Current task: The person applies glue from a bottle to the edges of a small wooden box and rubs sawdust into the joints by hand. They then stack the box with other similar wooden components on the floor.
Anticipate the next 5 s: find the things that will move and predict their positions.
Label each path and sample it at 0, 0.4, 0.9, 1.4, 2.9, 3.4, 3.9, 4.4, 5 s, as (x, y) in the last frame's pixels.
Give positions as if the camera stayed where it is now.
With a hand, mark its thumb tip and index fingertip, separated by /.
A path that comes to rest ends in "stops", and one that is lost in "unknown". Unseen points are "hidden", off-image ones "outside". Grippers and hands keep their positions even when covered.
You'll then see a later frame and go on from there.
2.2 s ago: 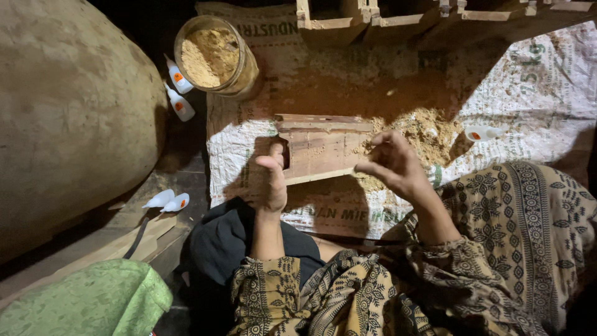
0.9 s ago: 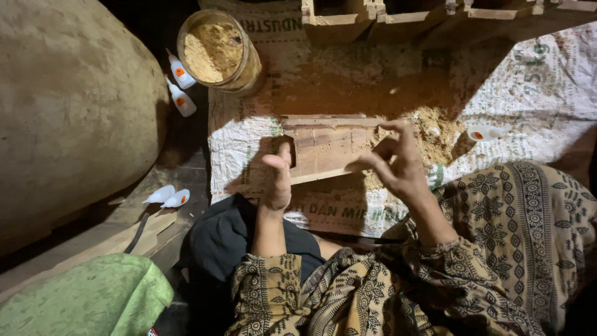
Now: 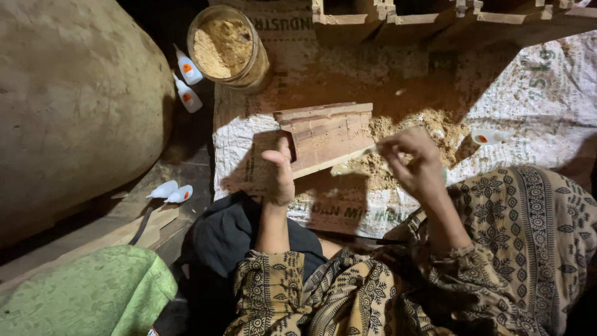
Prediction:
small wooden box: (326, 138) (332, 144) (336, 147) (335, 147) (333, 139) (329, 133) (331, 134) (336, 134) (337, 135)
small white glue bottle: (490, 137) (490, 137) (490, 137) (490, 137) (490, 137) (461, 132) (344, 184) (336, 191) (332, 192)
left hand: (272, 144)/(284, 124) (286, 153)/(297, 143) (285, 154)/(304, 145) (283, 158)/(302, 144) (282, 149)/(288, 134) (283, 141)/(291, 126) (283, 140)/(301, 121) (288, 138)/(298, 123) (289, 134)/(298, 118)
right hand: (381, 150)/(380, 149) (349, 163)/(378, 128) (361, 146)/(385, 123) (362, 145)/(376, 127) (472, 138)/(510, 136) (450, 136)/(456, 133) (347, 191)/(347, 179) (344, 196)/(342, 188) (340, 198)/(338, 189)

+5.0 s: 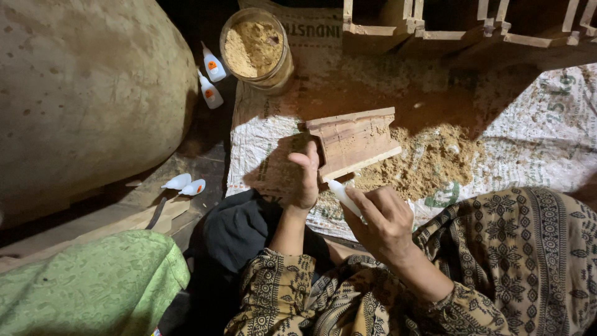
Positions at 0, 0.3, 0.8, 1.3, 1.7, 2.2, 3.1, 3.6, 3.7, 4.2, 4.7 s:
small white glue bottle: (345, 198) (344, 198) (346, 197) (352, 196) (355, 196) (364, 192) (384, 184) (395, 180) (397, 179) (405, 174) (439, 157)
left hand: (308, 138)/(316, 123) (301, 146)/(315, 132) (306, 139)/(323, 129) (311, 143)/(326, 126) (319, 141)/(329, 128) (312, 142)/(330, 124) (303, 159)/(318, 141) (303, 156)/(318, 141) (300, 157)/(316, 143) (299, 159)/(316, 139) (298, 149)/(320, 128)
right hand: (352, 204)/(350, 196) (351, 205)/(351, 198) (352, 205)/(352, 198) (358, 205)/(357, 198) (359, 204)/(359, 198) (367, 198)/(368, 194) (383, 186)/(389, 183) (392, 181)/(400, 181) (394, 180)/(402, 181) (402, 177)/(409, 177) (436, 162)/(445, 159)

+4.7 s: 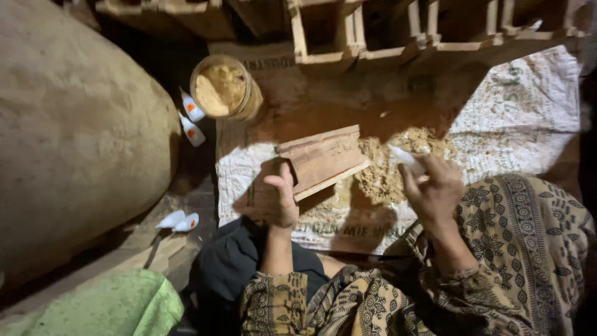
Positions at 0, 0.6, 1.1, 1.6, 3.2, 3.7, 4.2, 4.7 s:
small wooden box: (323, 161) (299, 158) (280, 164) (296, 155) hidden (279, 194) (233, 188) (333, 202)
small white glue bottle: (407, 160) (511, 137) (492, 139) (477, 141) hidden (465, 163) stops
left hand: (275, 172)/(296, 150) (302, 183)/(294, 169) (304, 166)/(302, 144) (311, 142)/(296, 137) unknown
right hand: (406, 164)/(414, 160) (504, 146)/(512, 142) (477, 142)/(468, 144) (488, 151)/(473, 137) (413, 204)/(399, 195) (400, 210)/(394, 198) (382, 216)/(381, 201) (385, 208)/(386, 193)

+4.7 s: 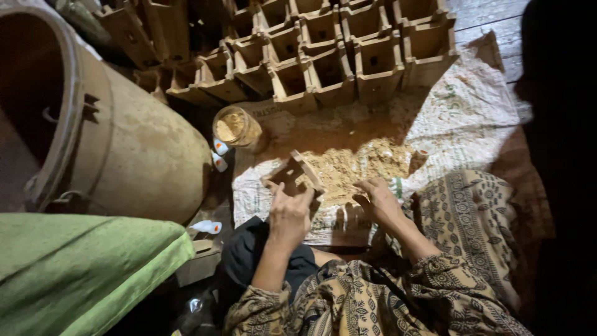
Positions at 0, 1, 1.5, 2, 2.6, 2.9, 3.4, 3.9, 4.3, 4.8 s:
small wooden box: (293, 182) (305, 184) (324, 183) (332, 186) (333, 187) (334, 187) (334, 187) (335, 185) (338, 191) (344, 192)
left hand: (302, 207)/(310, 191) (324, 208)/(274, 169) (335, 211)/(293, 160) (340, 214)/(305, 161) (339, 215)/(305, 163) (339, 216)/(305, 164) (340, 216)/(307, 164) (344, 213)/(311, 165) (349, 217)/(323, 169) (345, 219)/(327, 169)
right hand: (353, 199)/(353, 187) (360, 176)/(353, 169) (350, 165)/(349, 161) (351, 168)/(352, 161) (354, 164)/(353, 159) (348, 165)/(349, 156) (371, 177)/(371, 175) (370, 160)/(371, 162) (336, 177)/(337, 176) (338, 171)/(338, 167)

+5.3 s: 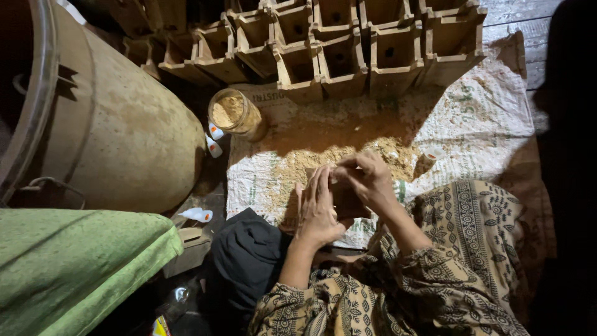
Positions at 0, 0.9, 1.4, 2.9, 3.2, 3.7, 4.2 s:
small wooden box: (344, 194) (328, 174) (330, 173) (327, 173) (330, 171) (329, 173) (338, 173)
left hand: (338, 224)/(329, 169) (337, 202)/(298, 154) (338, 202)/(300, 154) (338, 201)/(297, 155) (342, 201)/(301, 155) (341, 200)/(298, 150) (330, 200)/(311, 153)
right hand: (343, 171)/(345, 164) (379, 176)/(377, 178) (366, 185)/(365, 186) (374, 200)/(358, 198) (388, 185)/(385, 181) (384, 177)/(382, 179) (344, 194)/(340, 194)

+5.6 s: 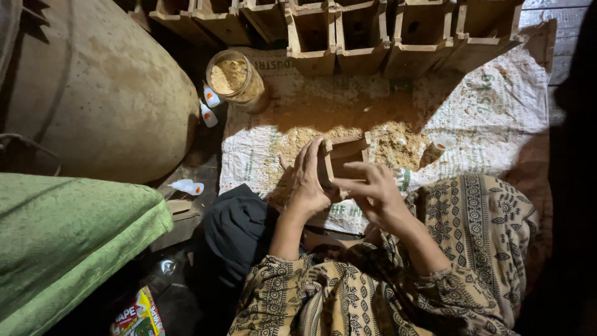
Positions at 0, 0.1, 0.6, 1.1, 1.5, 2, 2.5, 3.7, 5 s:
small wooden box: (346, 165) (345, 165) (346, 170) (345, 186) (354, 187) (343, 182) (337, 177) (340, 169) (337, 162)
small white glue bottle: (434, 152) (434, 152) (434, 152) (434, 152) (434, 152) (434, 152) (434, 152) (416, 148) (383, 154)
left hand: (343, 194)/(320, 139) (341, 192)/(318, 140) (341, 199)/(321, 148) (330, 208)/(332, 157) (338, 213)/(338, 162) (342, 218)/(320, 155) (338, 212)/(311, 152) (346, 203)/(311, 143) (346, 196)/(310, 139)
right hand: (359, 191)/(337, 188) (358, 192)/(338, 193) (359, 192)/(343, 192) (342, 171)/(342, 155) (370, 153)/(363, 151) (389, 152)/(384, 143) (470, 159)/(496, 138) (412, 159)/(420, 144) (384, 160)/(386, 149)

